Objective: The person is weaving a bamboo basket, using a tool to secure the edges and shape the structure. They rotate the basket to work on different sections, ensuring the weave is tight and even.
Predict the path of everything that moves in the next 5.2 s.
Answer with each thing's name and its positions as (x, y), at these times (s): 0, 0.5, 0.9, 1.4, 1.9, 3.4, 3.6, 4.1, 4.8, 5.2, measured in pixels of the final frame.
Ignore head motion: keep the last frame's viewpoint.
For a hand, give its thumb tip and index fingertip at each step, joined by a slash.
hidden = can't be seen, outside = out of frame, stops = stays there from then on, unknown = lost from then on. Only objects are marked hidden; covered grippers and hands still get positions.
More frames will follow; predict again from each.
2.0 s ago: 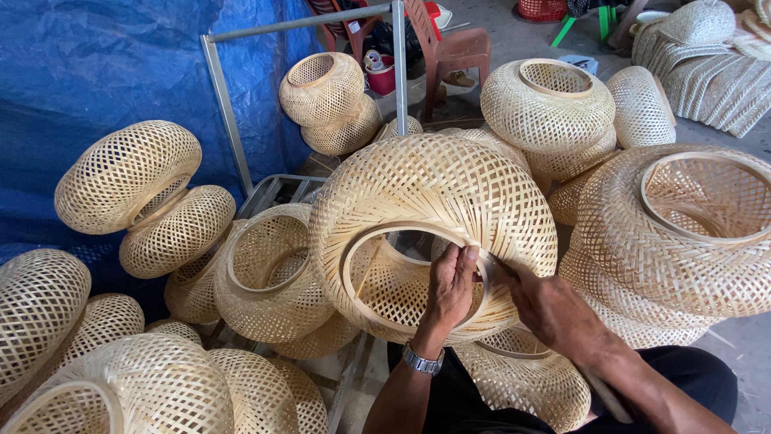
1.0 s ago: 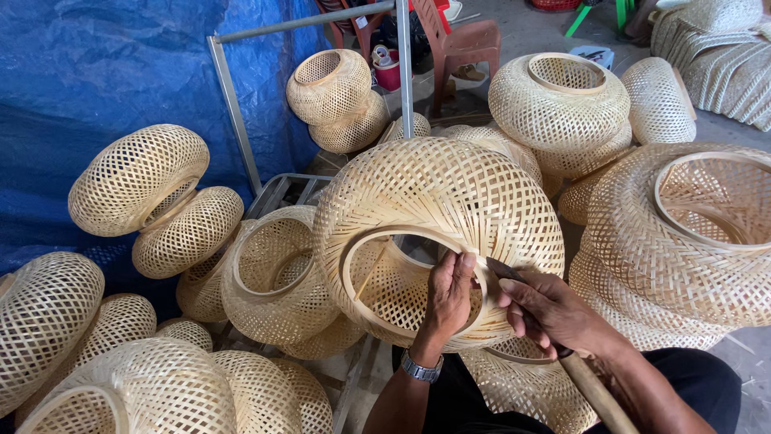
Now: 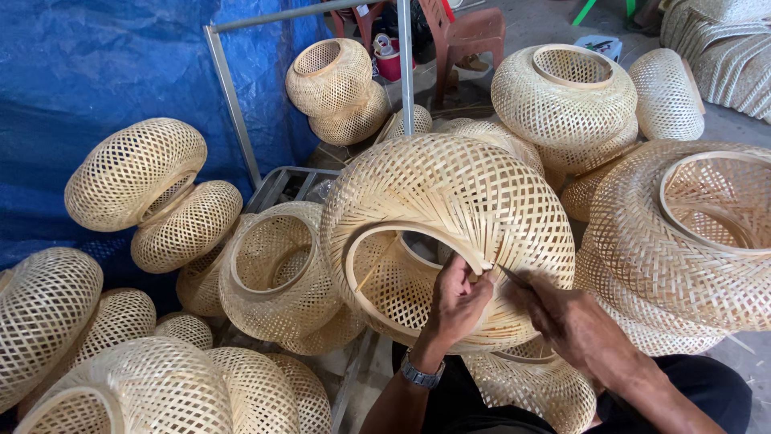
knife with wooden handle: (572, 347) (560, 343) (569, 342) (575, 314) (620, 307) (589, 259) (587, 259) (581, 268) (581, 280) (578, 287)
left hand: (493, 276)/(494, 259) (495, 274)/(491, 251) (494, 277)/(491, 257) (494, 278)/(485, 249) (482, 269)/(473, 255) (503, 283)/(499, 261) (507, 285)/(500, 259) (507, 280)/(501, 262) (507, 282)/(503, 261) (493, 272)/(495, 257)
right hand: (523, 301)/(510, 273) (521, 296)/(514, 272) (524, 286)/(513, 300) (517, 291)/(502, 267) (567, 276)/(592, 232) (518, 292)/(497, 254) (519, 289)/(498, 252) (513, 292)/(496, 258) (512, 291)/(498, 264) (513, 274)/(499, 239)

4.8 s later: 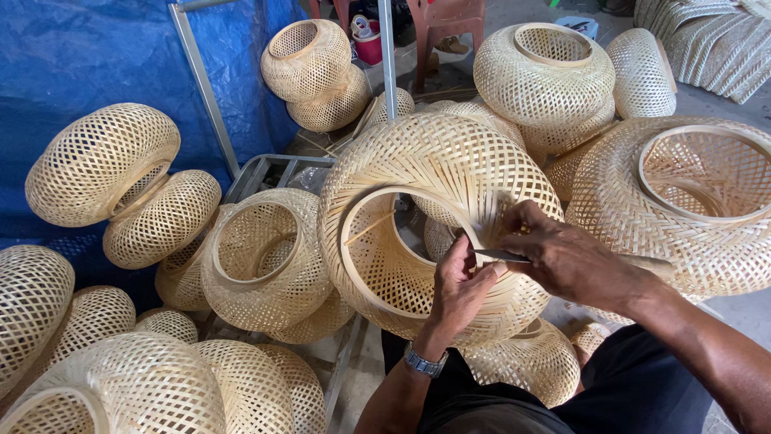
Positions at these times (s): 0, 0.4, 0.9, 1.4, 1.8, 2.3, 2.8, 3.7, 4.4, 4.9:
round woven bamboo basket: (441, 230) (438, 232) (438, 232) (429, 225) (427, 231) (424, 235) (435, 237) (444, 230) (412, 212) (419, 211)
knife with wooden handle: (575, 260) (572, 268) (601, 252) (578, 279) (574, 280) (569, 287) (589, 276) (592, 268) (564, 336) (556, 302)
left hand: (500, 265)/(496, 245) (486, 256)/(488, 241) (487, 256)/(483, 242) (483, 260)/(483, 245) (480, 267)/(477, 249) (478, 275)/(472, 271) (445, 259)/(447, 270) (512, 260)/(482, 214) (468, 224)/(426, 195) (472, 239)/(438, 203)
right hand: (507, 274)/(491, 247) (507, 257)/(492, 222) (547, 231)/(557, 200) (522, 260)/(555, 200) (522, 242)/(555, 202) (511, 250)/(547, 217) (543, 245)/(552, 203) (554, 233)/(552, 203) (563, 311)/(550, 309) (528, 274)/(519, 264)

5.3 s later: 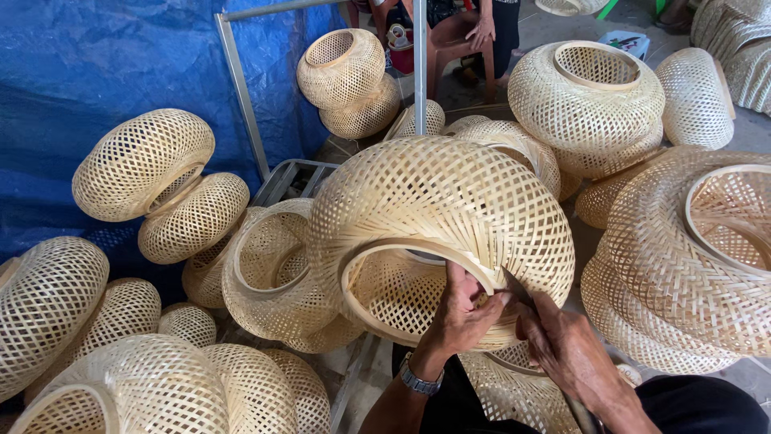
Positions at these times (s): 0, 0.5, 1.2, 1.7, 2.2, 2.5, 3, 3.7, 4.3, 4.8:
round woven bamboo basket: (441, 241) (415, 258) (416, 259) (416, 254) (415, 253) (415, 254) (412, 256) (422, 253) stops
knife with wooden handle: (557, 359) (550, 366) (570, 365) (562, 360) (562, 362) (547, 362) (559, 341) (561, 351) (572, 366) (567, 334)
left hand: (503, 293)/(460, 236) (512, 289)/(503, 270) (506, 290)/(495, 275) (501, 286)/(489, 270) (499, 287)/(487, 269) (503, 284)/(489, 263) (498, 288)/(486, 266) (474, 284)/(472, 272) (472, 266)/(474, 265) (455, 266)/(461, 276)
right hand: (524, 317)/(523, 308) (519, 315)/(529, 307) (525, 314)/(519, 313) (521, 315)/(518, 316) (519, 312)/(520, 302) (518, 312)/(523, 303) (524, 304)/(502, 286) (513, 316)/(502, 299) (524, 329)/(517, 292) (500, 327)/(487, 273)

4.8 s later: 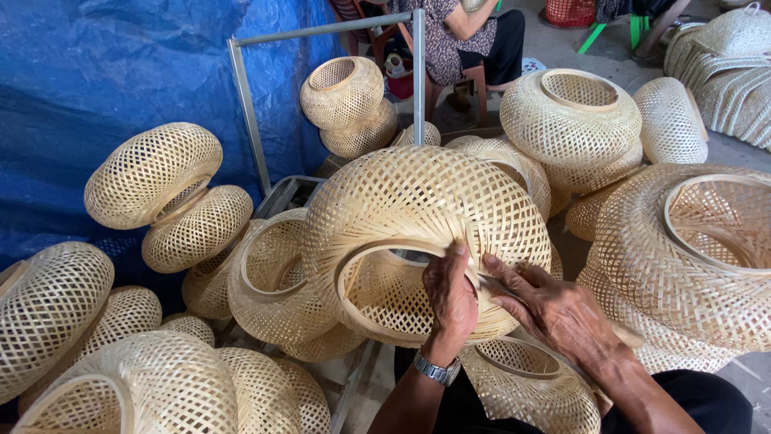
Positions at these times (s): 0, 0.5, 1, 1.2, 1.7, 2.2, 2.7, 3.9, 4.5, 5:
round woven bamboo basket: (426, 244) (426, 244) (427, 243) (428, 245) (429, 248) (427, 250) (426, 252) (435, 252) stops
knife with wooden handle: (559, 311) (562, 309) (580, 340) (572, 332) (561, 334) (556, 342) (553, 349) (582, 322) stops
left hand: (458, 253)/(463, 262) (462, 252)/(473, 257) (459, 244)/(464, 270) (464, 251)/(476, 267) (467, 255)/(474, 246) (467, 255)/(477, 251) (467, 256)/(476, 247) (472, 261)/(467, 241) (490, 258)/(483, 239) (490, 268)/(490, 256)
right hand: (499, 308)/(486, 260) (495, 312)/(478, 263) (527, 307)/(517, 286) (543, 298)/(523, 271) (526, 297)/(532, 289) (524, 297)/(517, 274) (507, 295)/(499, 273) (536, 281)/(568, 239) (529, 282)/(560, 241) (532, 282)/(560, 241)

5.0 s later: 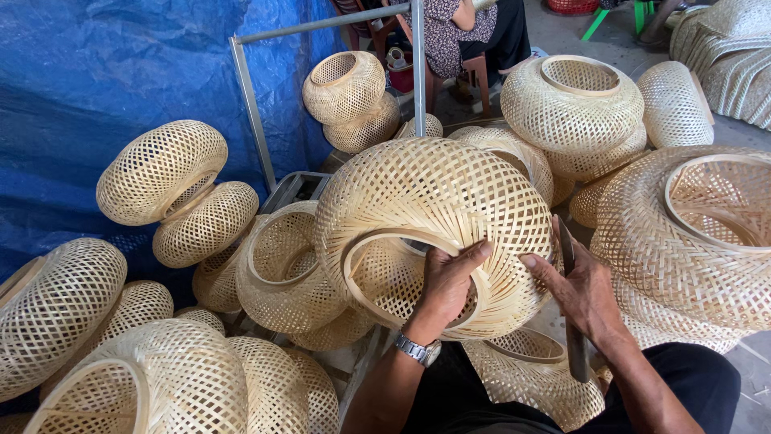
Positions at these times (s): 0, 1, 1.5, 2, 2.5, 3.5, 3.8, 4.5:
knife with wooden handle: (572, 301) (571, 301) (603, 282) (550, 263) (541, 262) (537, 265) (538, 266) (577, 288)
left hand: (485, 249)/(485, 237) (480, 244)/(477, 249) (490, 252)/(474, 223) (504, 261)/(479, 224) (499, 266)/(470, 218) (480, 266)/(473, 231) (483, 272)/(472, 230) (488, 251)/(470, 229)
right hand: (528, 263)/(555, 223) (525, 266)/(559, 224) (553, 253)/(572, 217) (495, 241)/(503, 241) (493, 241)/(495, 241) (490, 255)/(487, 248) (489, 259)/(491, 253) (524, 264)/(551, 216)

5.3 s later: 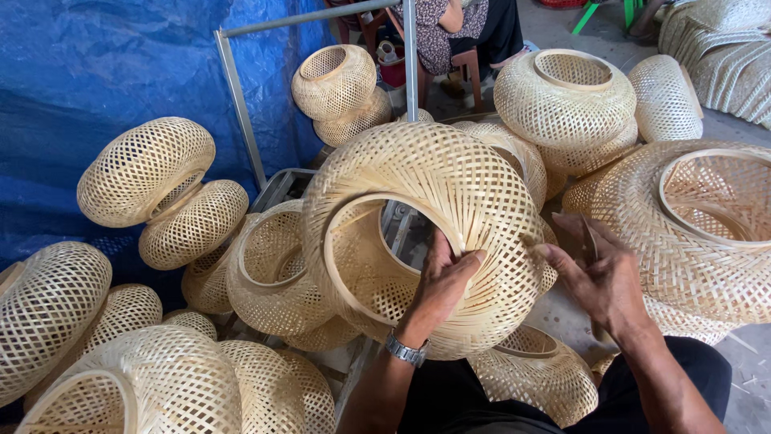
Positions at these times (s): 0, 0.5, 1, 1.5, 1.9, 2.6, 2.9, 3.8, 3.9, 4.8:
round woven bamboo basket: (424, 239) (437, 236) (439, 230) (450, 231) (450, 231) (446, 231) (446, 232) (444, 233) stops
knife with wooden handle: (595, 280) (572, 261) (585, 255) (568, 266) (571, 265) (561, 266) (561, 266) (546, 269) (568, 265) (570, 293)
left hand: (480, 255)/(458, 208) (488, 262)/(481, 233) (489, 267)/(485, 234) (487, 277)/(491, 239) (493, 281)/(495, 244) (484, 281)/(489, 238) (484, 283)/(489, 239) (482, 286)/(479, 237) (482, 280)/(481, 242) (487, 265)/(476, 242)
right hand: (540, 257)/(559, 214) (500, 242)/(530, 185) (532, 242)/(536, 202) (535, 270)/(495, 253) (524, 269)/(500, 250) (524, 272)/(490, 254) (524, 270)/(491, 255) (519, 270)/(478, 257) (527, 272)/(490, 244) (509, 304)/(487, 255)

